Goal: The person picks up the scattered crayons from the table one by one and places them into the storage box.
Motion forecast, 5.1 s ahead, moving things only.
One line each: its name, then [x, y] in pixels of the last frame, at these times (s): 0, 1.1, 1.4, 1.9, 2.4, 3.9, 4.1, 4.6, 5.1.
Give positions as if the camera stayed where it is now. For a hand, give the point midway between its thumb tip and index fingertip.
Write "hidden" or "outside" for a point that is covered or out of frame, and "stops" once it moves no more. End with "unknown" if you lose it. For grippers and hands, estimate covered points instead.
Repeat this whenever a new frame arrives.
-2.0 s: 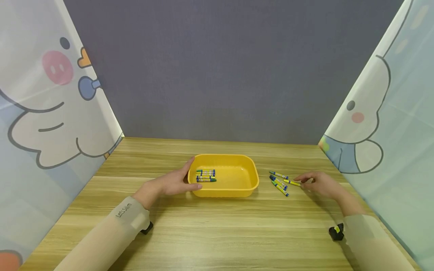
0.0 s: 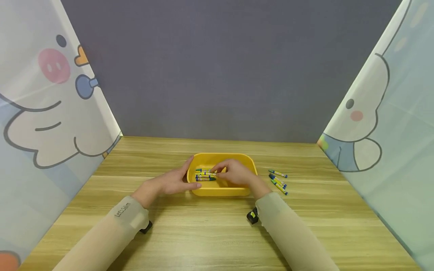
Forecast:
dark green crayon: [278, 173] [278, 173] [278, 173] [278, 173] [278, 173] [236, 161] [220, 167] [208, 177] [208, 183]
right hand: [212, 177] [209, 181] [216, 172] [261, 164] [282, 176] [241, 164] [226, 170] [208, 179] [208, 185]

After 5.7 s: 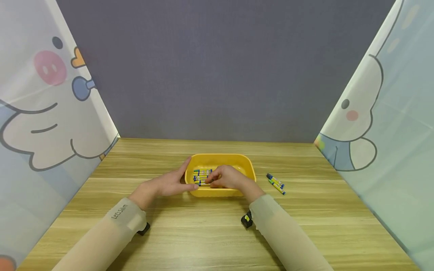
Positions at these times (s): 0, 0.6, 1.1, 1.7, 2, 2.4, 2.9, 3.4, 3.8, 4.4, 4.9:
blue crayon: [276, 181] [276, 181] [276, 181] [276, 181] [276, 180] [280, 179] [271, 168] [245, 159] [227, 160] [219, 163] [223, 169]
right hand: [206, 188] [208, 175] [248, 171] [277, 180] [280, 182] [287, 184] [278, 171] [252, 162] [232, 163] [222, 166] [225, 171]

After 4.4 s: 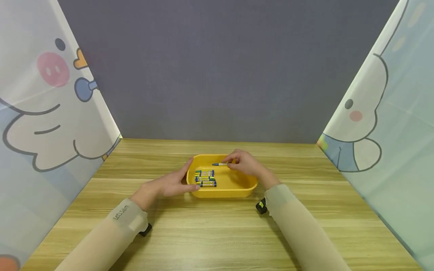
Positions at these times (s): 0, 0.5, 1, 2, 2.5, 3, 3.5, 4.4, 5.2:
dark blue crayon: [276, 183] [276, 183] [276, 183] [276, 183] [276, 183] [276, 183] [277, 182] [281, 181] [270, 167]
right hand: [224, 166] [227, 171] [228, 173] [227, 173] [226, 163] [252, 161] [277, 181] [285, 186] [277, 171]

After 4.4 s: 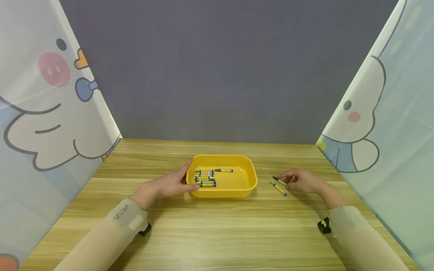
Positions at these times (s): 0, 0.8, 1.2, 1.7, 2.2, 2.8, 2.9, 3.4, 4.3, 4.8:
dark blue crayon: [280, 181] [269, 167] [247, 161] [229, 162] [224, 167] [223, 174] stops
right hand: [284, 186] [276, 171] [254, 164] [234, 166] [227, 170] [228, 176] [228, 176] [227, 176] [229, 166] [257, 168]

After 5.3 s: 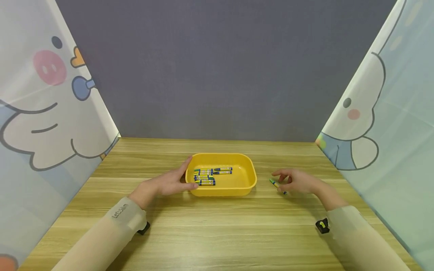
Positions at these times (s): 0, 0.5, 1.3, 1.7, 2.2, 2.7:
light green crayon: [278, 187] [277, 186] [273, 179] [261, 165] [231, 163] [221, 168]
right hand: [277, 186] [280, 193] [279, 182] [267, 169] [236, 166] [225, 171]

